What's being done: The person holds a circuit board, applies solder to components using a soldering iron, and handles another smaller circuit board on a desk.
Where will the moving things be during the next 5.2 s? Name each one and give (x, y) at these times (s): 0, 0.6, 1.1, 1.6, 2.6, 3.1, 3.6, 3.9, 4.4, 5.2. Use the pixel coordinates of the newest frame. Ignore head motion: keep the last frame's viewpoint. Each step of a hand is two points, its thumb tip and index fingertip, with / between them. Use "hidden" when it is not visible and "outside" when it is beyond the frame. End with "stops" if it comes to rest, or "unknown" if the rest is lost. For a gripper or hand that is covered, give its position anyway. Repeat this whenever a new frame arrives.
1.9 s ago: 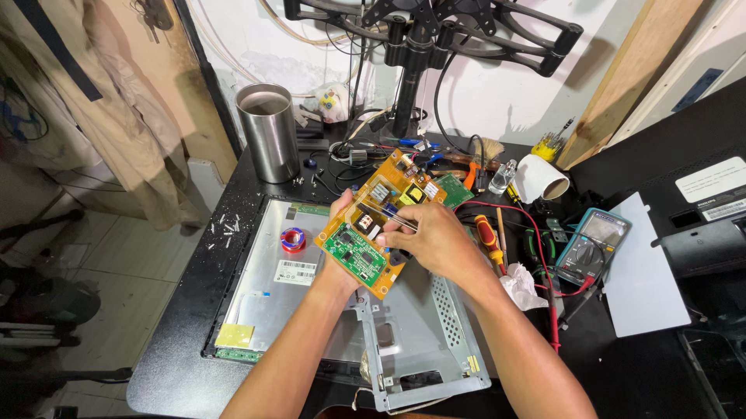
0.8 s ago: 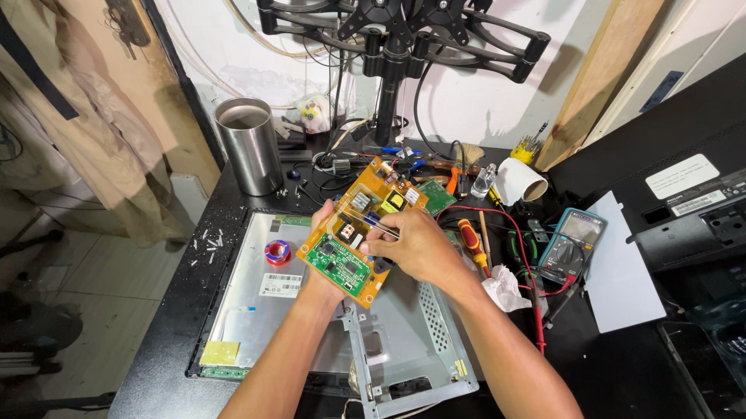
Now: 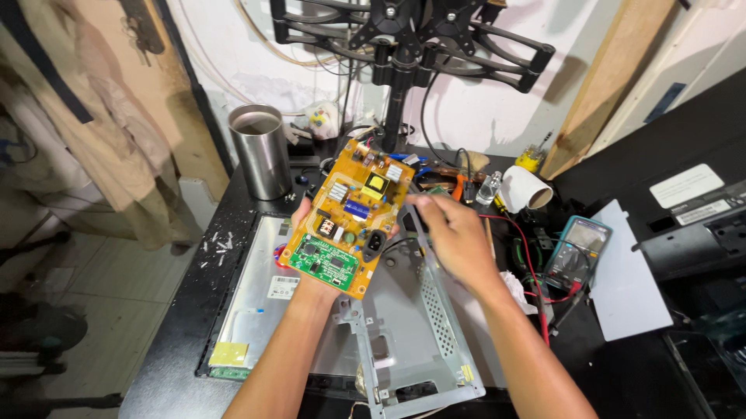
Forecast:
yellow and green power circuit board: (347, 219) (353, 215) (354, 216) (368, 219) (377, 224) (377, 226) (374, 224) (374, 224) (371, 226) (362, 221)
metal tweezers: (417, 221) (455, 274) (456, 274) hidden hidden hidden hidden hidden hidden hidden
left hand: (306, 196)/(363, 180) (299, 195)/(366, 176) (302, 193)/(371, 178) (318, 196)/(382, 186) (333, 203)/(377, 203) (334, 203)/(378, 205) (329, 202)/(378, 200) (328, 201)/(381, 201) (324, 199)/(383, 197) (309, 192)/(381, 182)
right hand: (423, 201)/(412, 201) (446, 260)/(452, 255) (448, 263)/(456, 256) (445, 233)/(451, 221) (385, 297)/(392, 250) (385, 296)/(391, 251) (390, 291)/(405, 252) (396, 283)/(411, 250) (396, 281)/(410, 247) (435, 235)/(422, 237)

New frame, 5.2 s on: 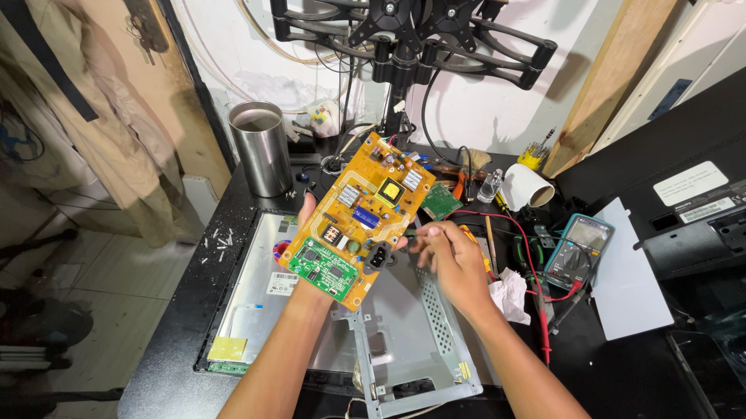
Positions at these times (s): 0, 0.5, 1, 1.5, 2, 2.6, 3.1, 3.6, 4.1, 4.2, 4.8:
yellow and green power circuit board: (358, 219) (360, 225) (376, 219) (422, 229) (424, 232) (408, 219) (405, 222) (390, 235) (386, 244) (385, 244) (558, 274)
left hand: (305, 190)/(377, 180) (311, 202)/(367, 190) (373, 218)/(355, 192) (367, 212)/(367, 197) (390, 235)/(398, 227) (376, 228)/(380, 220) (373, 227)/(378, 222) (367, 237)/(358, 232) (362, 249)/(345, 229) (362, 249)/(345, 228) (376, 230)/(347, 210)
right hand: (431, 233)/(418, 235) (389, 275)/(389, 242) (392, 281)/(393, 232) (434, 237)/(424, 233) (444, 230)/(430, 231) (442, 224)/(431, 219) (438, 231)/(427, 220) (416, 251)/(412, 237) (409, 261)/(419, 237) (410, 260)/(419, 237) (438, 257)/(446, 233)

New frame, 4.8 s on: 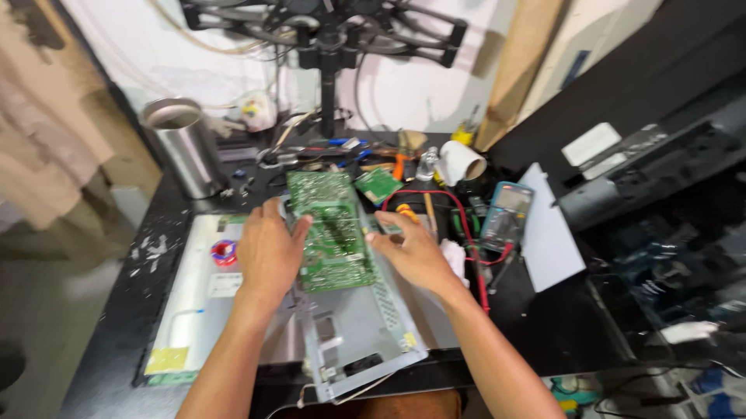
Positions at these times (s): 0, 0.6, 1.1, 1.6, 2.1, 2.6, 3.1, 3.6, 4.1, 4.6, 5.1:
white-handled soldering iron: hidden hidden (570, 179) (672, 232) outside outside (530, 189) (463, 208) (413, 217) (407, 229) (409, 228)
red and blue solder spool: (224, 253) (224, 253) (224, 253) (224, 253) (224, 253) (224, 253) (224, 253) (274, 218) (278, 240) (297, 251) (296, 252)
left hand: (307, 218)/(276, 202) (538, 169)/(528, 169) (640, 234)/(622, 227) (711, 274)/(690, 269) outside (611, 183)/(604, 187) (373, 204)/(378, 187) (288, 224)/(284, 210) (289, 235)/(294, 233) (313, 251)/(310, 242) (313, 249)/(313, 240)
right hand: (370, 236)/(378, 213) (571, 170)/(567, 158) (560, 195)/(558, 190) (675, 230)/(671, 223) outside outside (531, 198)/(542, 191) (473, 210)/(467, 203) (417, 217)/(417, 211) (419, 219)/(419, 216) (418, 219)/(420, 217)

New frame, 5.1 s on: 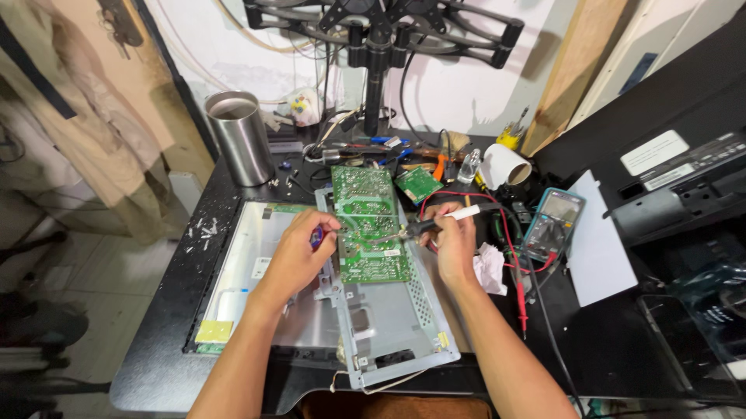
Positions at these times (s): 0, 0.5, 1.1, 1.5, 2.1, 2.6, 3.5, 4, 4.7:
white-handled soldering iron: (429, 225) (429, 226) (429, 227) (428, 228) (427, 229) (428, 228) (431, 199) (426, 207) (409, 196)
red and blue solder spool: (317, 237) (329, 244) (332, 247) (333, 248) (338, 250) (319, 239) (288, 231) (305, 242) (309, 245)
left hand: (333, 236)/(333, 227) (345, 249)/(342, 236) (352, 252)/(347, 238) (352, 254)/(348, 238) (354, 254)/(351, 240) (333, 238)/(333, 226) (305, 223)/(306, 220) (322, 235)/(325, 231) (332, 242)/(331, 230)
right hand: (439, 217)/(440, 215) (441, 217)/(442, 216) (441, 218)/(443, 216) (440, 219)/(442, 217) (440, 219)/(442, 217) (441, 219)/(442, 217) (443, 205)/(451, 192) (439, 202)/(451, 178) (420, 189)/(435, 161)

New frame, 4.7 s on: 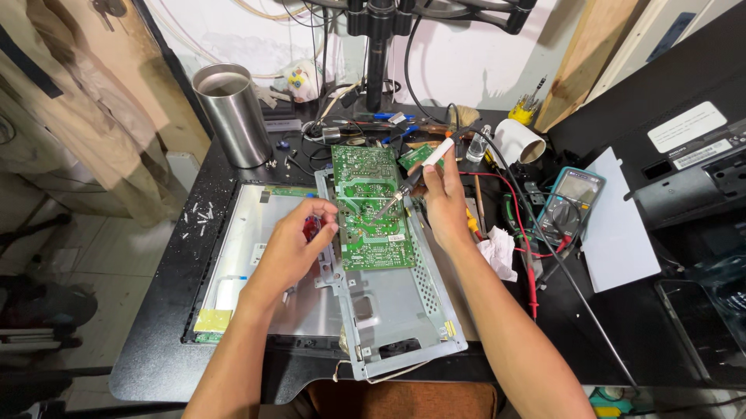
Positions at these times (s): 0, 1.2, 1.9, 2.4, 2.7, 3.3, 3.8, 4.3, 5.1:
red and blue solder spool: (311, 227) (323, 229) (323, 229) (325, 229) stops
left hand: (335, 226)/(333, 213) (342, 228)/(342, 216) (346, 230)/(339, 219) stops
right hand: (428, 168)/(444, 137) (429, 174)/(429, 150) (425, 173)/(432, 148) (424, 174)/(435, 146) (425, 174)/(434, 147) (425, 176)/(423, 154) (426, 176)/(427, 151) stops

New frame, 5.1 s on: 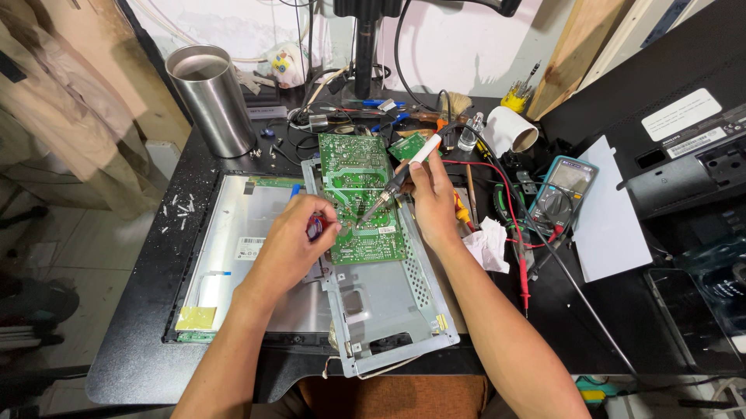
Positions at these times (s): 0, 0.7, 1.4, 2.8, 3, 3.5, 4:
yellow and green power circuit board: (361, 198) (361, 198) (361, 198) (364, 198) (362, 198) (315, 143) (197, 181)
white-handled soldering iron: (402, 176) (409, 174) (414, 174) (438, 160) (443, 160) (459, 151) (452, 152)
red and blue solder spool: (315, 226) (285, 208) (276, 208) (256, 226) (256, 226) (256, 226) hidden
left hand: (337, 228)/(329, 217) (305, 200)/(301, 188) (291, 197)/(284, 188) (336, 188)/(322, 176) (333, 183)/(328, 179) (303, 162)/(315, 151) (225, 167)/(260, 148)
right hand: (415, 164)/(420, 137) (425, 162)/(425, 143) (429, 165)/(433, 146) (459, 159)/(459, 158) (465, 159)/(463, 158) (477, 153)/(468, 156) (469, 156)/(458, 153)

